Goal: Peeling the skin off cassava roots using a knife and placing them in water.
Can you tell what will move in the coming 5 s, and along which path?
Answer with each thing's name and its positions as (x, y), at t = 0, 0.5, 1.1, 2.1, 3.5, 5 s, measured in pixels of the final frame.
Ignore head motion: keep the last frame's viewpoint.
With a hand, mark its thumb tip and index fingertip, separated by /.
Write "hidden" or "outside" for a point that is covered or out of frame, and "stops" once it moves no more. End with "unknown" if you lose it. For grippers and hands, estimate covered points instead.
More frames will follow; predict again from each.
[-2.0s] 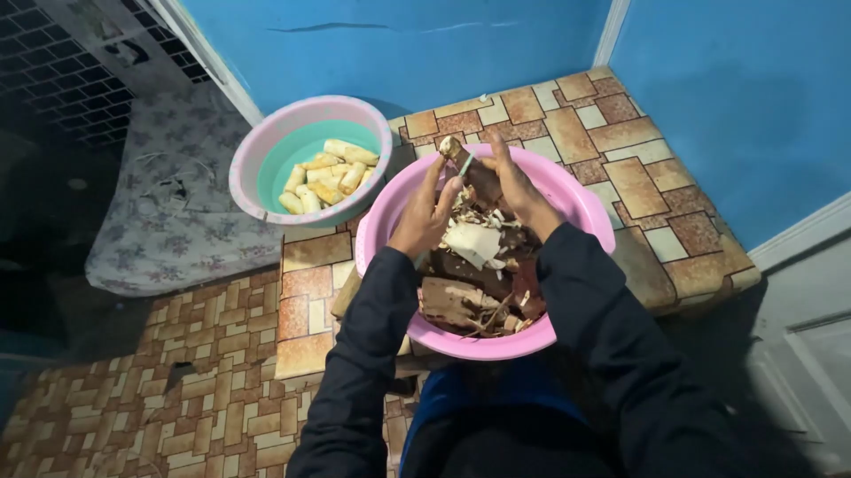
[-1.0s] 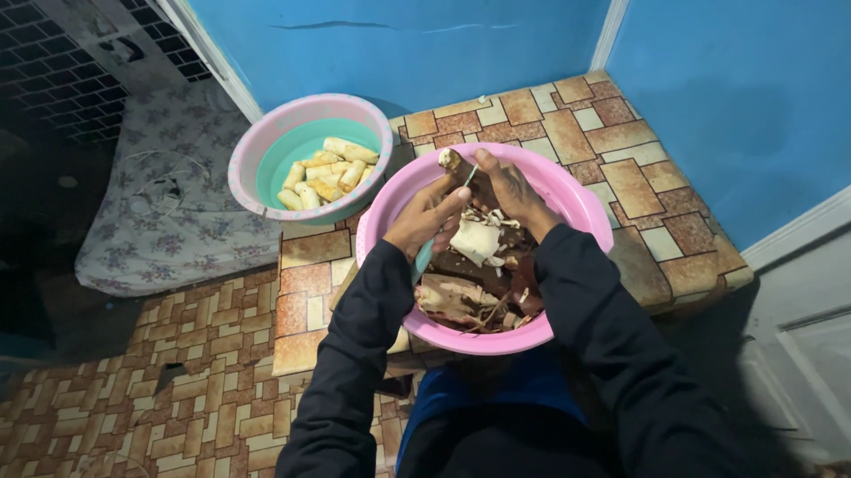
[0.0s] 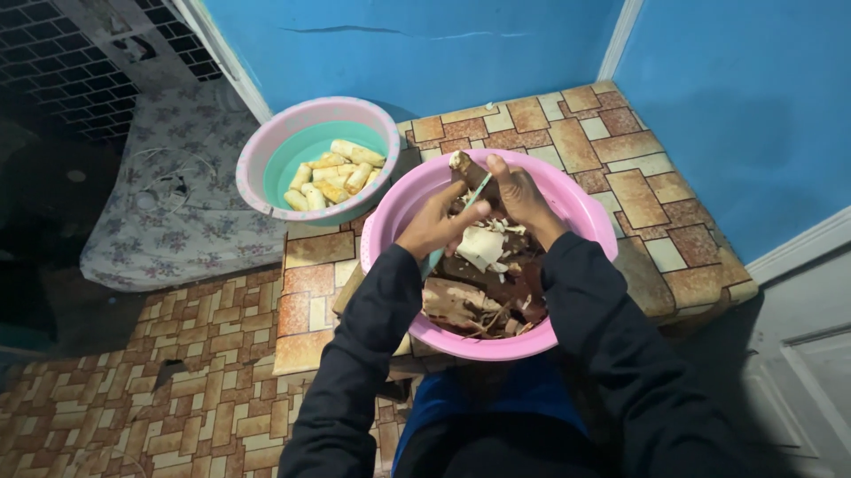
teal knife: (469, 203) (476, 195) (481, 173) (498, 200) (489, 188) (490, 193)
tapered cassava root: (480, 179) (490, 166) (509, 150) (512, 150) (505, 153) (504, 156)
left hand: (489, 204)/(485, 182) (474, 215)/(480, 187) (469, 207)/(480, 159) (504, 213)/(502, 163) (490, 201)/(491, 166) (490, 201)/(496, 156)
right hand: (482, 148)/(479, 198) (513, 143)/(482, 175) (521, 140)/(495, 152) (530, 137)/(494, 149) (515, 149)/(492, 156) (514, 153)/(487, 160)

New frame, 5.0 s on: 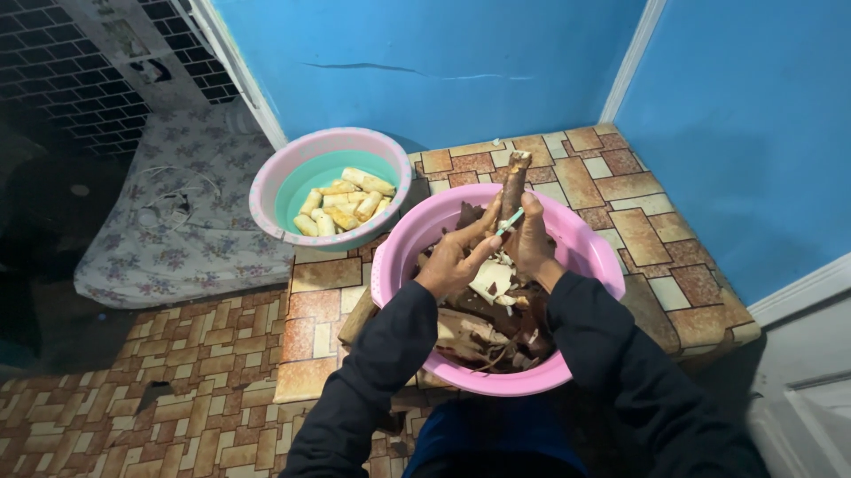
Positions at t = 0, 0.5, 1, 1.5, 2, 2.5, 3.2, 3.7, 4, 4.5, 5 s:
teal knife: (503, 228) (498, 224) (494, 222) (486, 211) (498, 222) (501, 206) (494, 210) (492, 204) (480, 197) (485, 207) (501, 222)
left hand: (502, 236)/(509, 194) (497, 234)/(501, 205) (491, 233)/(500, 205) (481, 226)/(483, 192) (495, 237)/(495, 193) (498, 218)/(502, 184) (498, 221)/(503, 192) (491, 217)/(494, 193) (482, 206)/(481, 184) (486, 222)/(491, 192) (499, 237)/(506, 197)
right hand: (523, 190)/(496, 195) (523, 185)/(500, 194) (515, 182)/(508, 171) (535, 178)/(508, 174) (538, 183)/(514, 170) (531, 164)/(512, 167) (524, 172)/(526, 160) (516, 174)/(536, 163) (514, 176)/(506, 183) (528, 172)/(529, 164) (553, 175)/(523, 174)

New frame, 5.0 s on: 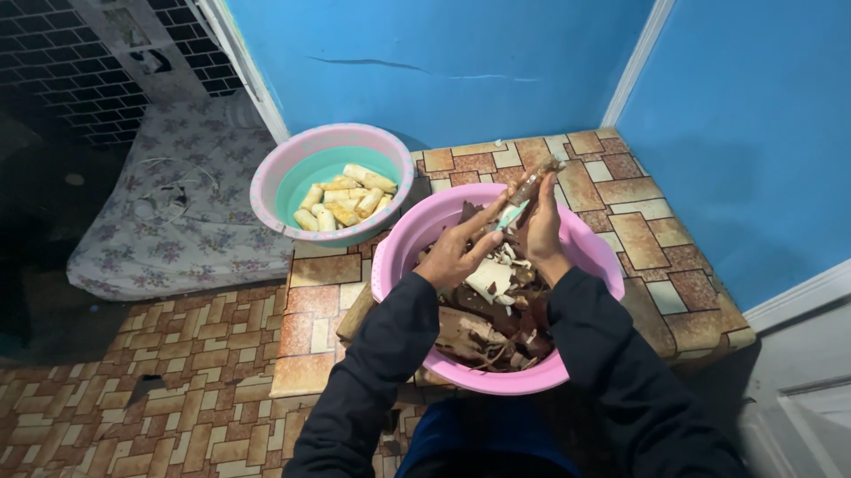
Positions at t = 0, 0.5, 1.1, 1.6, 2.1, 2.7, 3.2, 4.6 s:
teal knife: (505, 220) (506, 215) (493, 206) (510, 228) (509, 228) (508, 234) (507, 232) (498, 213)
left hand: (503, 235)/(511, 196) (501, 228)/(510, 197) (491, 220)/(499, 191) (510, 242)/(515, 201) (510, 241)/(517, 210) (508, 243)/(518, 217) (504, 245)/(511, 201) (496, 228)/(502, 203)
right hand: (557, 175)/(528, 173) (549, 181)/(532, 173) (556, 169)/(540, 160) (561, 169)/(525, 175) (549, 173)/(516, 188) (529, 169)/(504, 193) (537, 172)/(507, 185) (529, 174)/(501, 187)

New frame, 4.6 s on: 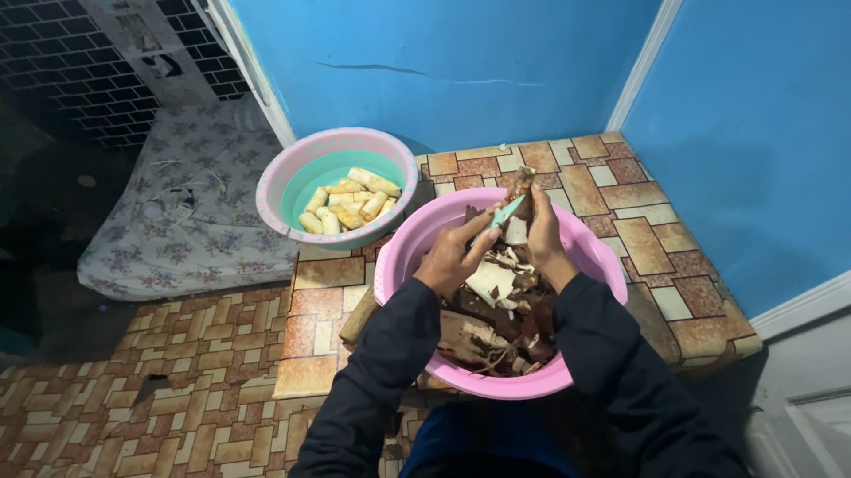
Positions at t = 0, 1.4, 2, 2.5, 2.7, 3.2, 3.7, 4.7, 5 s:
teal knife: (500, 218) (498, 225) (496, 223) (495, 221) (492, 213) (496, 195) (489, 223) (482, 207) (488, 222)
tapered cassava root: (519, 208) (507, 209) (511, 204) (505, 205) (506, 208) (508, 206) (499, 207) (504, 211) (503, 215)
left hand: (498, 233)/(504, 208) (498, 238)/(504, 198) (494, 233)/(497, 193) (497, 232)/(503, 195) (489, 230)/(498, 198) (485, 225)/(496, 194) (496, 231)/(495, 183) (481, 221)/(488, 184) (492, 233)/(490, 185)
right hand: (532, 179)/(505, 192) (513, 185)/(491, 198) (549, 180)/(502, 174) (513, 194)/(492, 182) (509, 192)/(492, 189) (534, 182)/(501, 178) (508, 194)/(489, 181) (513, 184)/(490, 202) (523, 193)/(502, 204)

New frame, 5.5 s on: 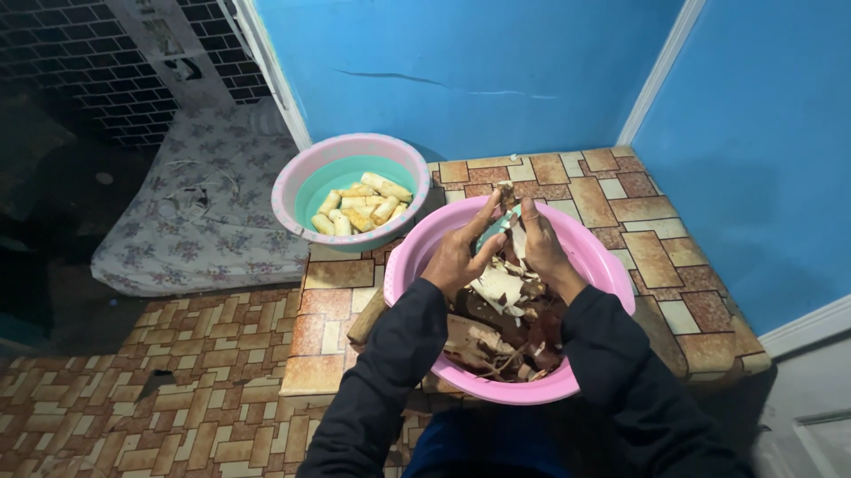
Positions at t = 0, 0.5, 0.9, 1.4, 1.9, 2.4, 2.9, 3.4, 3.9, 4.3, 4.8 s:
teal knife: (499, 227) (501, 229) (501, 226) (493, 219) (497, 224) (497, 212) (505, 224) (516, 237) (518, 233) (518, 230) (511, 230)
tapered cassava root: (515, 224) (516, 231) (516, 231) (518, 231) (518, 234) (521, 233) (537, 214) (538, 210) (529, 215) stops
left hand: (504, 239)/(505, 192) (504, 237)/(497, 182) (506, 240)/(501, 188) (495, 234)/(494, 190) (502, 238)/(503, 195) (500, 230)/(505, 201) (499, 241)/(505, 209) (516, 251)/(525, 209) (518, 247)/(526, 214) (509, 247)/(519, 218) (508, 244)/(519, 215)
right hand: (524, 192)/(501, 240) (525, 194)/(497, 234) (523, 194)/(499, 242) (536, 186)/(504, 223) (516, 194)/(497, 204) (513, 201)/(510, 241) (561, 183)/(530, 202) (561, 196)/(523, 196) (536, 202)/(521, 205) (542, 192)/(518, 206) (538, 199)/(512, 206)

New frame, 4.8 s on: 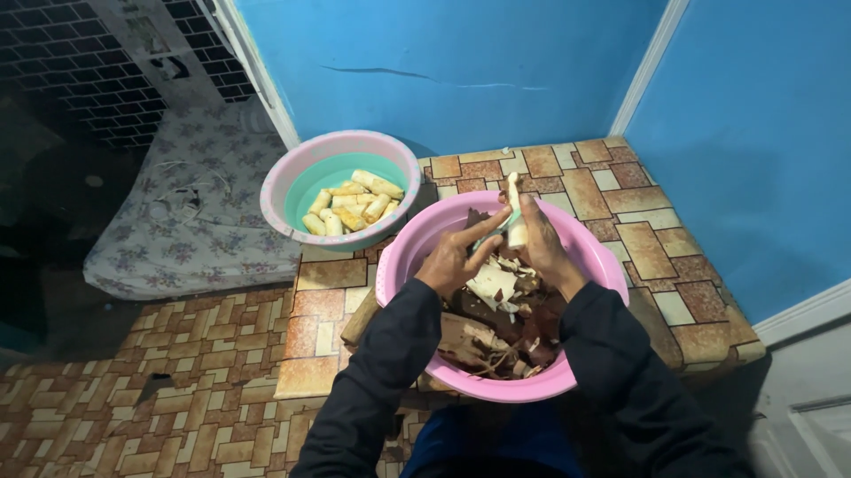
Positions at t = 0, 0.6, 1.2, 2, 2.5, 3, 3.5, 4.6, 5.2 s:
tapered cassava root: (515, 214) (515, 210) (514, 215) (518, 217) (508, 224) (507, 229) (507, 233) (511, 239) (515, 235)
left hand: (497, 242)/(508, 212) (500, 244)/(505, 201) (493, 238)/(502, 206) (495, 236)/(505, 202) (494, 240)/(498, 194) (488, 233)/(496, 204) (500, 243)/(503, 198) (493, 240)/(494, 196) (492, 235)/(497, 205)
right hand: (528, 195)/(501, 203) (538, 195)/(499, 191) (521, 197)/(493, 203) (530, 199)/(501, 210) (511, 215)/(500, 225) (512, 222)/(495, 213) (514, 198)/(488, 234) (509, 198)/(487, 238) (511, 197)/(493, 209)

